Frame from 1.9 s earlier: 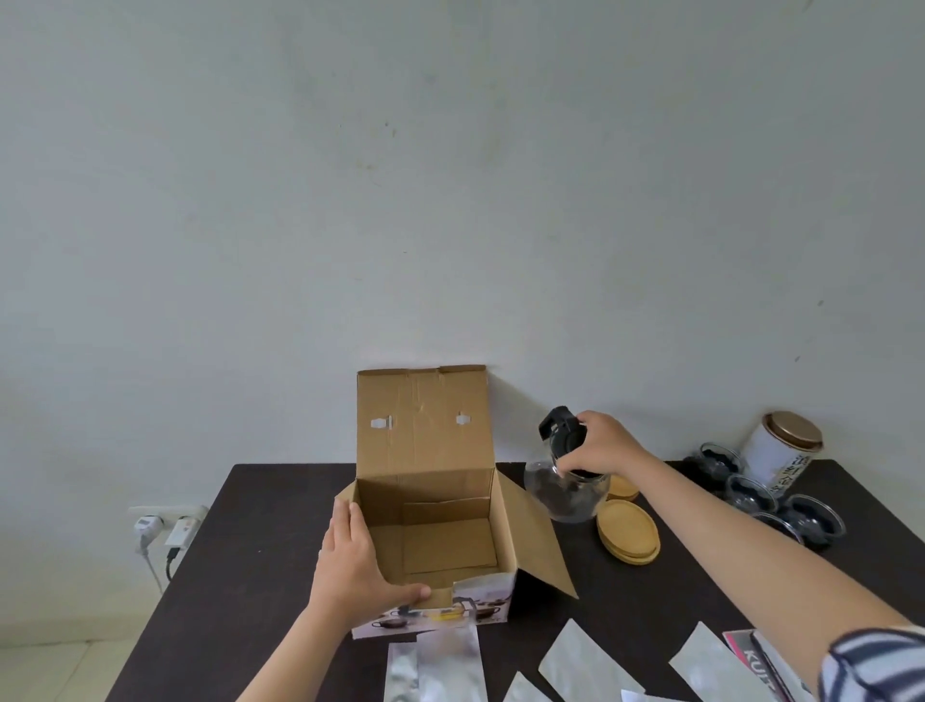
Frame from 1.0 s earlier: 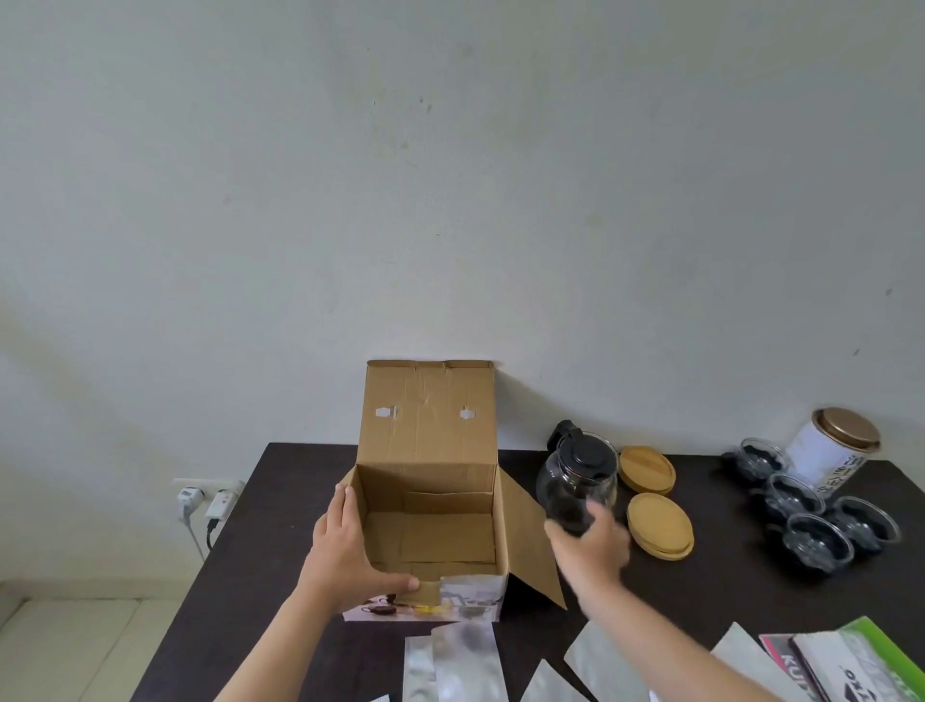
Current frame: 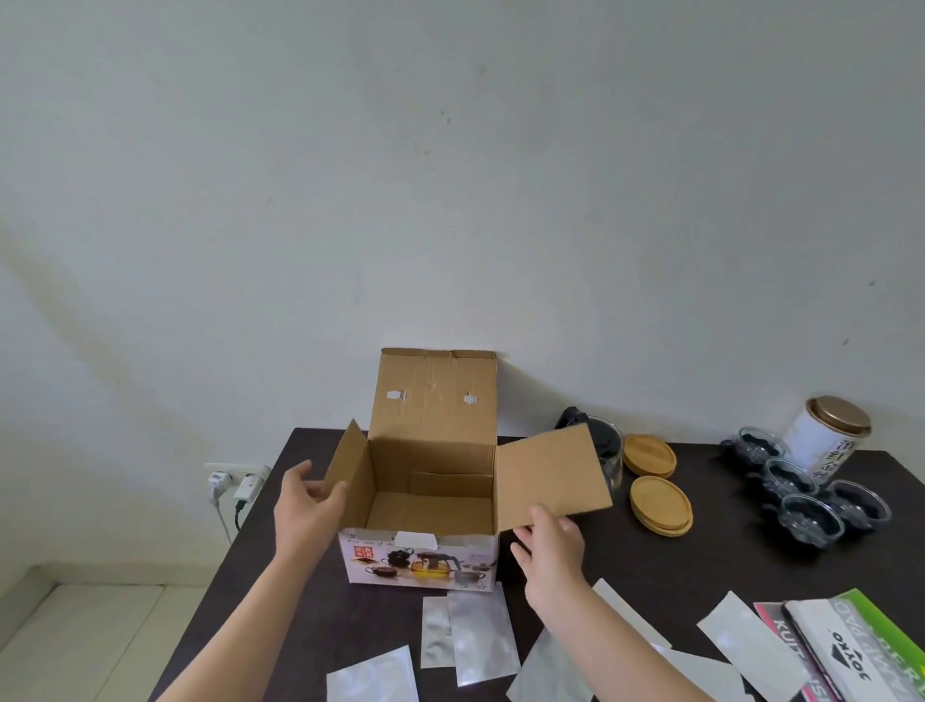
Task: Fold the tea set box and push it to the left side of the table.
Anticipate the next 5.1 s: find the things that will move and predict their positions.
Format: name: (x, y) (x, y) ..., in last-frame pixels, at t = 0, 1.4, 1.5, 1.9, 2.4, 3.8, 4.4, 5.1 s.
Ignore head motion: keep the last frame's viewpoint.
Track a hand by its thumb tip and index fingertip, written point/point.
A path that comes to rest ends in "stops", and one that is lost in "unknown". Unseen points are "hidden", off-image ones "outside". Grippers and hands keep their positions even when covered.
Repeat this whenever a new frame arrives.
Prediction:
left hand: (345, 482)/(309, 462) (413, 545)/(358, 469) (415, 547)/(355, 469) (413, 552)/(391, 497) (371, 518)/(364, 496) (359, 513)/(347, 477) (355, 508)/(350, 476) (357, 514)/(348, 536)
right hand: (526, 505)/(531, 506) (467, 435)/(502, 405) (463, 453)/(507, 406) (459, 545)/(473, 463) (460, 539)/(471, 478) (470, 532)/(482, 478) stops

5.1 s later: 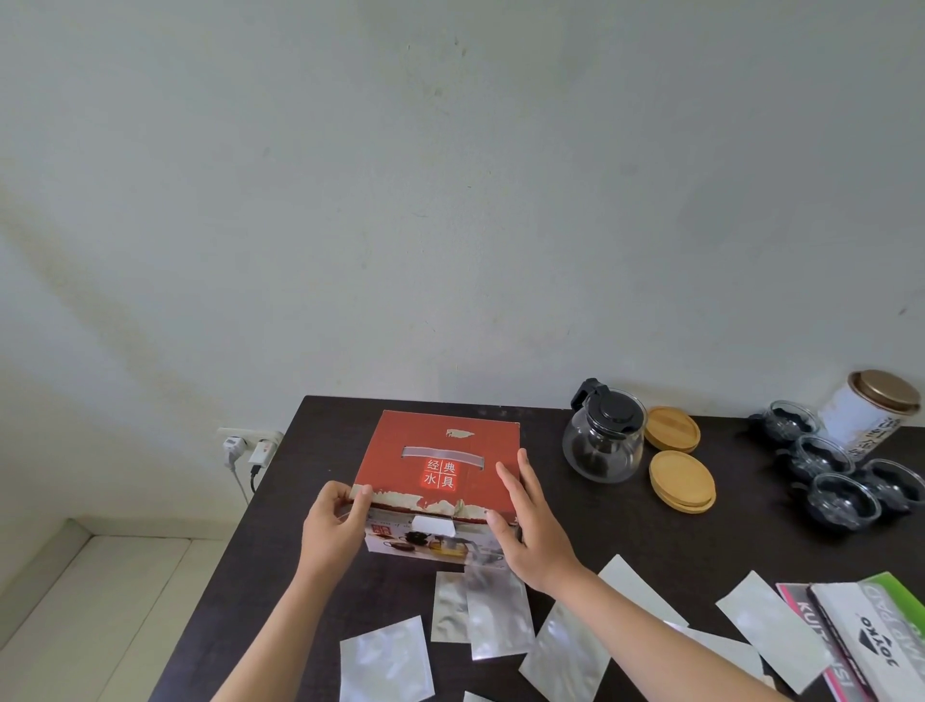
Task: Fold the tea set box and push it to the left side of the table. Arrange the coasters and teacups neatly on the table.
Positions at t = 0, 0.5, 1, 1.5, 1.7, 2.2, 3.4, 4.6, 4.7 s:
red cardboard tea set box: (441, 481) (440, 482) (441, 481) (442, 480) (442, 478) (473, 428) (470, 407) stops
round wooden coaster: (682, 478) (682, 478) (682, 478) (682, 478) (682, 478) (682, 478) (682, 478) (725, 456) (749, 465)
left hand: (368, 488)/(358, 510) (372, 493)/(367, 484) (371, 495)/(372, 486) (370, 496)/(373, 487) (372, 494)/(375, 484) (412, 433)/(414, 414) (596, 515)/(526, 490) (592, 502)/(532, 491) (591, 501)/(532, 491)
right hand: (486, 508)/(497, 458) (488, 507)/(483, 473) (446, 542)/(444, 525) (445, 519)/(462, 480) (443, 518)/(503, 459) (478, 455)/(541, 404) (642, 512)/(650, 477) (689, 491)/(717, 448) (714, 503)/(747, 456)

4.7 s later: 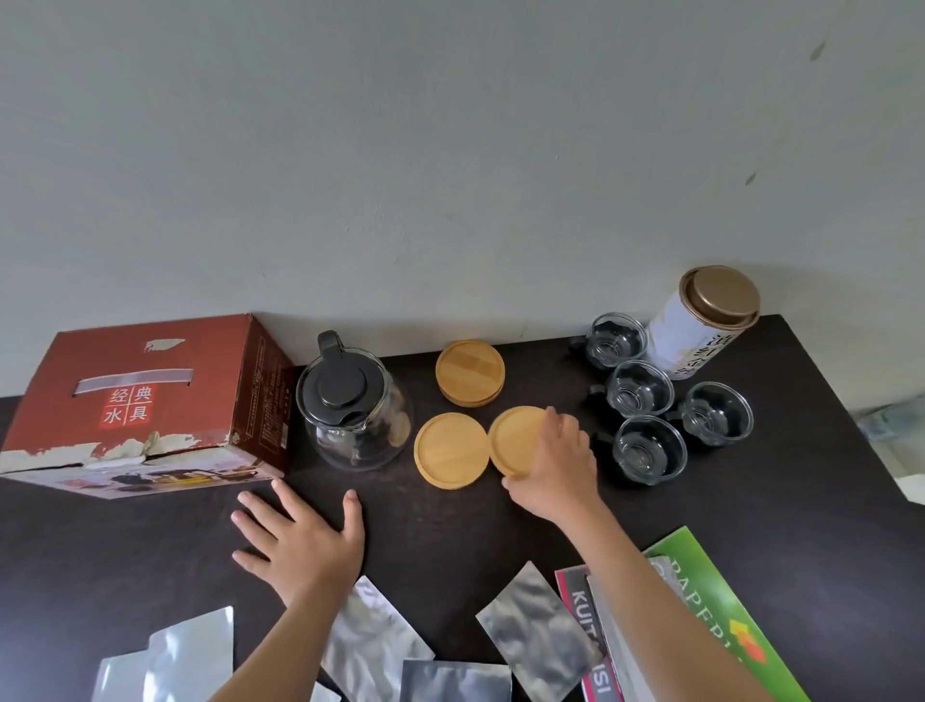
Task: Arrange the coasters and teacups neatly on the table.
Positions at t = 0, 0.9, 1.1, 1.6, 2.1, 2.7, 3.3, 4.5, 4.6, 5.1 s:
round wooden coaster: (470, 369) (462, 366) (442, 374) (526, 371) stops
glass teacup with black handle: (614, 342) (614, 342) (614, 342) (614, 342) (629, 339) (600, 335) (444, 369) stops
glass teacup with black handle: (637, 391) (637, 391) (637, 391) (637, 391) (637, 391) (637, 391) (637, 391) (556, 359) (537, 360) (526, 361)
right hand: (502, 475)/(552, 402) (433, 394)/(474, 348) (417, 403)/(454, 350) (492, 385)/(533, 351) (566, 336)/(597, 313) (581, 360)/(619, 324) (431, 394)/(450, 336) (538, 383)/(559, 327) (522, 382)/(539, 323) (510, 395)/(535, 327)

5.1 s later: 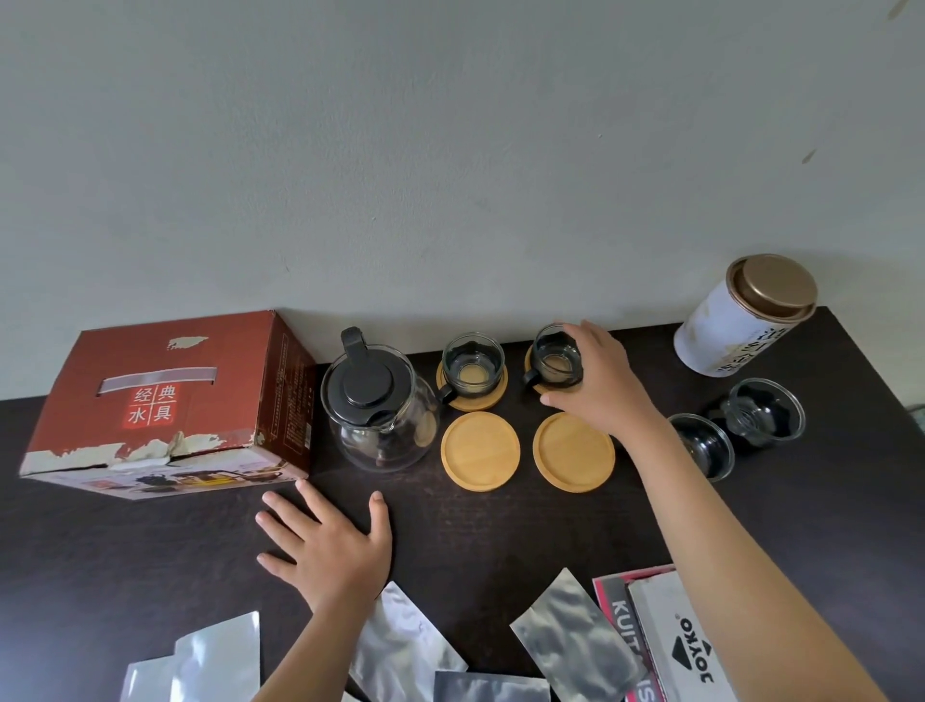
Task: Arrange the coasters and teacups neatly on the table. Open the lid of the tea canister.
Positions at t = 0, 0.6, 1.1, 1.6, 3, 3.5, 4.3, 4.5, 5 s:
glass teacup with black handle: (699, 447) (692, 451) (561, 437) (484, 445) stops
glass teacup with black handle: (762, 412) (762, 412) (762, 412) (762, 412) (738, 408) (595, 421) (567, 437) stops
left hand: (376, 499)/(305, 492) (376, 500)/(305, 491) (377, 500)/(306, 491) (375, 499)/(304, 490) (376, 500)/(305, 492) (376, 500)/(304, 490) (374, 499)/(305, 492) (376, 498)/(304, 489) (434, 512)/(382, 486)
right hand: (542, 393)/(566, 322) (645, 465)/(707, 422) (532, 467)/(573, 393) (469, 475)/(500, 398) (698, 408)/(745, 385) (554, 413)/(603, 382) (529, 422)/(575, 405) (530, 430)/(591, 406) (631, 452)/(667, 414)

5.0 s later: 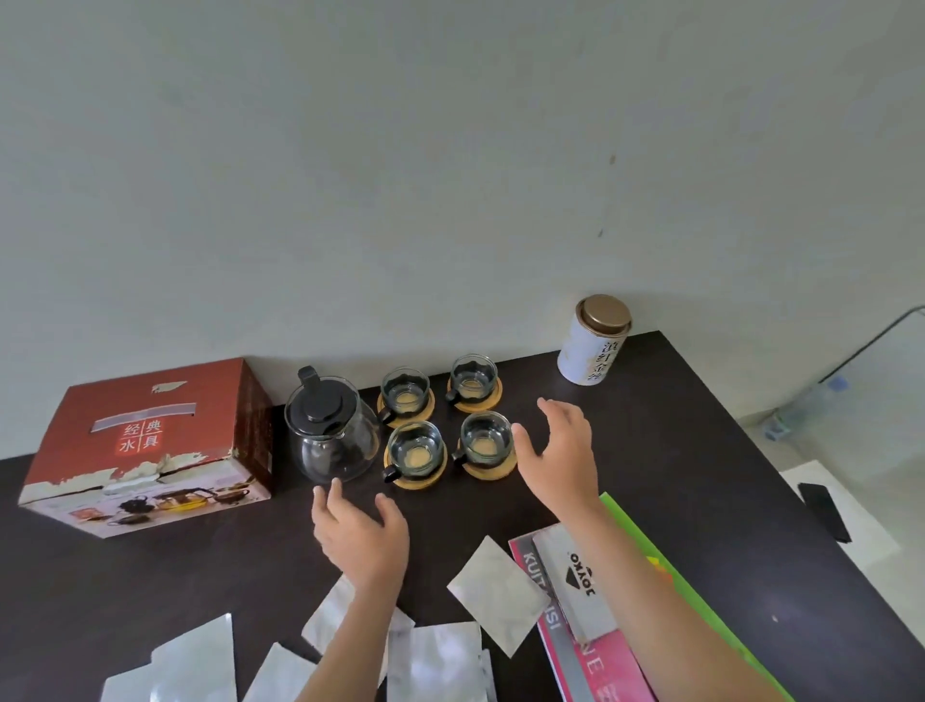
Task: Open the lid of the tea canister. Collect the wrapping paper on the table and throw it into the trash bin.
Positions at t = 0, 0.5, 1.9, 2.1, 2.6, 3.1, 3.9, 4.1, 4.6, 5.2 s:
gold tea canister lid: (604, 314) (611, 310) (598, 413) stops
bunch of silver foil wrappers: (412, 657) (412, 657) (412, 657) (412, 657) (412, 657) (412, 657) (319, 693) (315, 698) (306, 689) (291, 681)
left hand: (383, 499)/(339, 486) (614, 376)/(559, 340) (614, 360)/(567, 325) (617, 361)/(566, 326) (602, 410)/(568, 388) (454, 593)/(412, 572) outside outside outside outside
right hand: (517, 426)/(540, 399) (611, 322)/(630, 302) (586, 432)/(618, 400) (584, 429)/(619, 400) (600, 439)/(644, 415) (517, 602)/(528, 554) outside/(428, 661) outside/(444, 662) outside/(385, 694) outside/(378, 653)

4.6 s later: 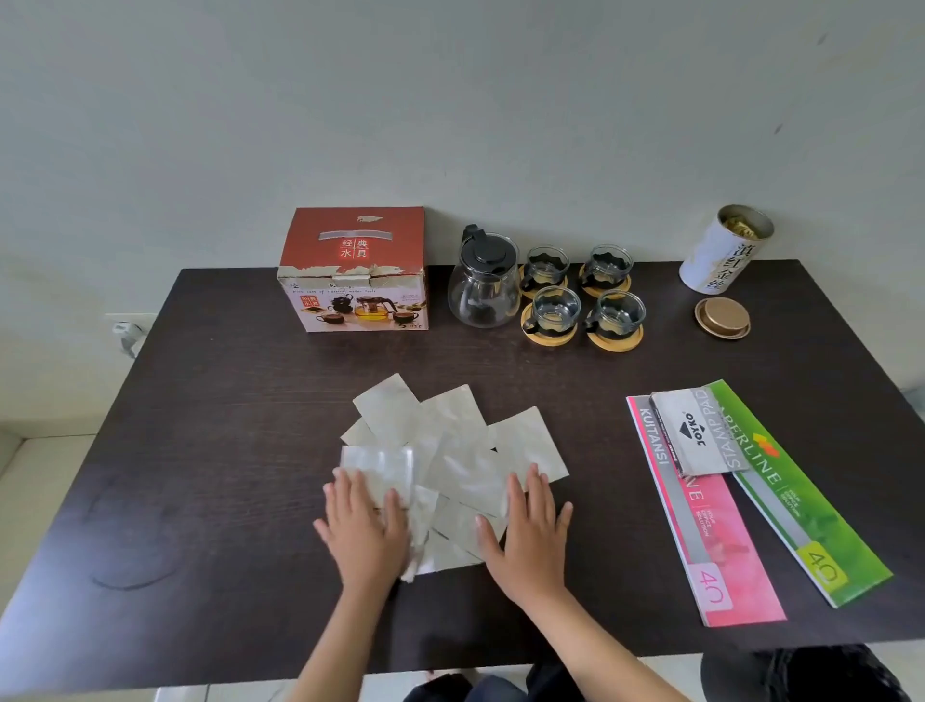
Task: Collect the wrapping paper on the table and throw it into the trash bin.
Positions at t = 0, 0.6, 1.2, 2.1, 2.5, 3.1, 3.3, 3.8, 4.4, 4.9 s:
bunch of silver foil wrappers: (441, 472) (432, 460) (430, 455) (406, 460) (408, 456) (414, 461) (412, 462) (405, 468) (402, 505) (406, 528)
left hand: (394, 493)/(358, 473) (467, 541)/(401, 478) (416, 445)/(391, 414) (436, 519)/(364, 476) (410, 470)/(343, 444) (448, 525)/(369, 471) (446, 519)/(369, 468) (437, 509)/(366, 465) (392, 515)/(357, 518) (399, 531)/(374, 539)
right hand: (481, 516)/(512, 477) (480, 493)/(515, 443) (442, 524)/(477, 433) (429, 518)/(451, 429) (436, 526)/(464, 427) (418, 440)/(454, 384) (394, 421)/(428, 372) (396, 472)/(420, 431) (408, 508)/(423, 462) (411, 522)/(435, 510)

